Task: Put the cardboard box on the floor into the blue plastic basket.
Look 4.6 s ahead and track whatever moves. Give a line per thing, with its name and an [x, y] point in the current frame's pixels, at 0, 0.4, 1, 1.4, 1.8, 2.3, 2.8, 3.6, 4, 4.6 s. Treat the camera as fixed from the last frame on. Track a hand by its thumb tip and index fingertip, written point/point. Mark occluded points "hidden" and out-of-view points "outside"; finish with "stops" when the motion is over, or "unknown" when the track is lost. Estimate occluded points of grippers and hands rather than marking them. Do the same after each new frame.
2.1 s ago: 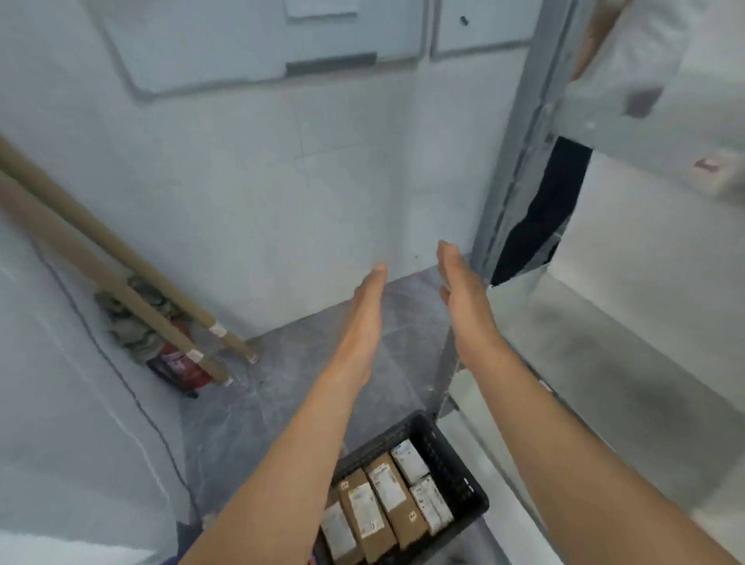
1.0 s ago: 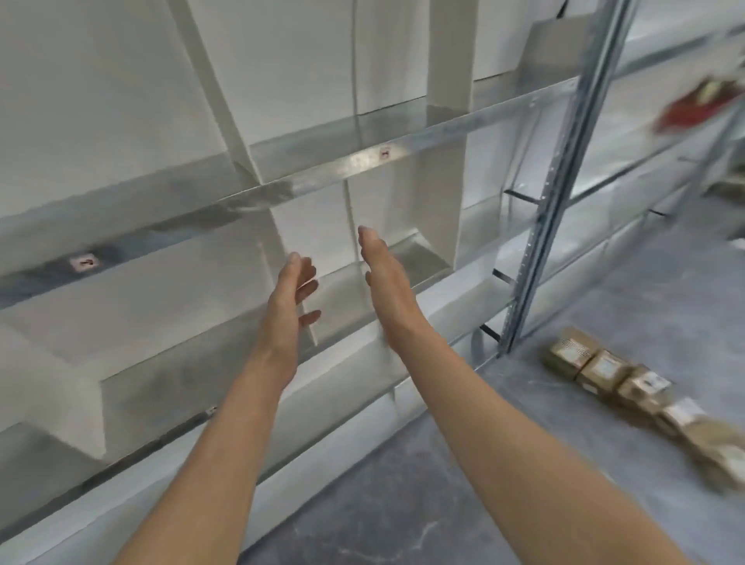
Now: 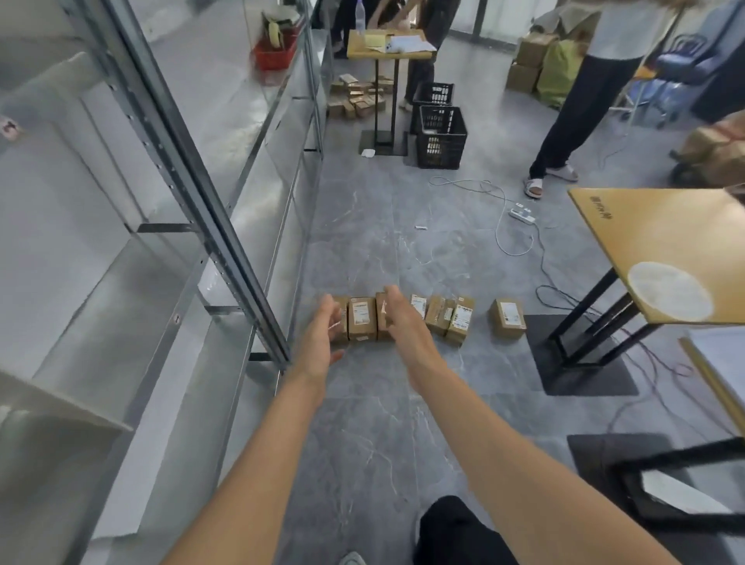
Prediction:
cardboard box marked 7786: [383, 315] [383, 315] [383, 315] [383, 315] [383, 315] [392, 313] [396, 306] [368, 124] [346, 42] [292, 29]
left hand: [328, 296]/[349, 302] [381, 249]/[387, 263] [374, 238]/[375, 256] [372, 246]/[371, 263] [380, 282]/[380, 294] [381, 300]/[385, 310] [382, 291]/[383, 301] [347, 119]/[360, 117] [329, 30]/[336, 26] [307, 12]/[307, 5]
right hand: [386, 284]/[382, 286] [432, 244]/[425, 252] [420, 231]/[421, 247] [412, 243]/[416, 262] [407, 284]/[408, 296] [409, 301]/[401, 308] [407, 294]/[403, 302] [383, 110]/[375, 115] [371, 28]/[362, 28] [339, 1]/[314, 0]

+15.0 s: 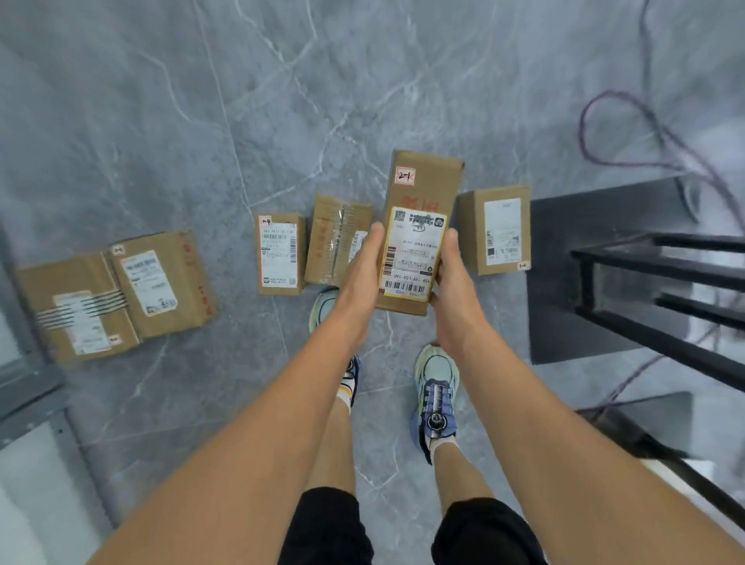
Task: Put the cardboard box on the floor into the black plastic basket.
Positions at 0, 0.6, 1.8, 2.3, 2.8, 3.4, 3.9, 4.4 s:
narrow cardboard box with yellow-edged label: [417, 233] hidden hidden hidden hidden outside outside outside

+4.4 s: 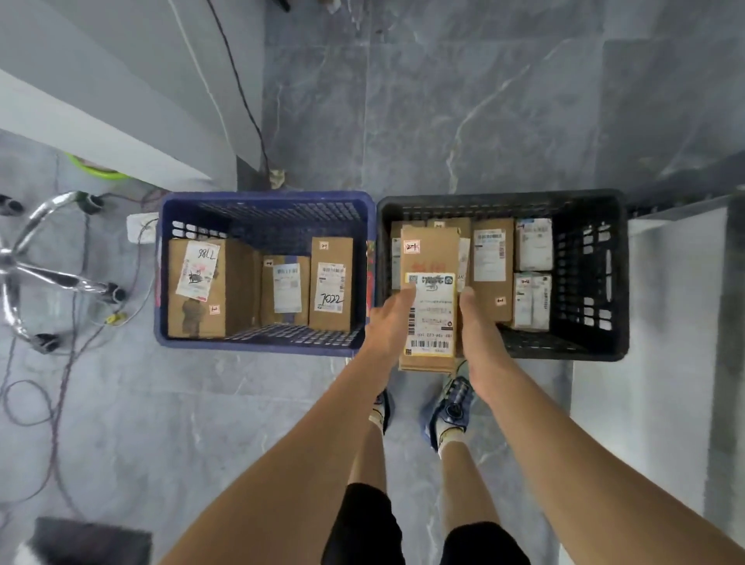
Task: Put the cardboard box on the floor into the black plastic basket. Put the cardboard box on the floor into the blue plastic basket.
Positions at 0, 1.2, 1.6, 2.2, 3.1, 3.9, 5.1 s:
narrow cardboard box with yellow-edged label: [430, 298] [407, 257] [409, 268] stops
left hand: [416, 279]/[417, 298] [414, 270]/[410, 270] [441, 202]/[424, 207] unknown
right hand: [468, 297]/[438, 308] [440, 251]/[422, 257] [517, 206]/[493, 210] unknown

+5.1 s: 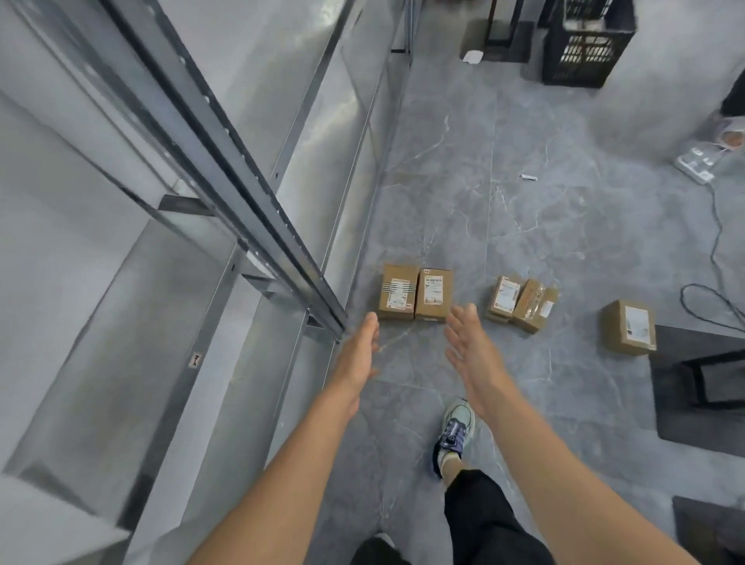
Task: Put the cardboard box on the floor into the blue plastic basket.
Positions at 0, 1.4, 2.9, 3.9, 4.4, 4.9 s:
cardboard box with green striped tape: [398, 291] [398, 292] [424, 108] hidden hidden hidden
left hand: [372, 314]/[379, 321] [384, 276]/[391, 286] [390, 125]/[422, 109] unknown
right hand: [468, 306]/[453, 305] [417, 279]/[409, 290] [515, 53]/[452, 83] unknown

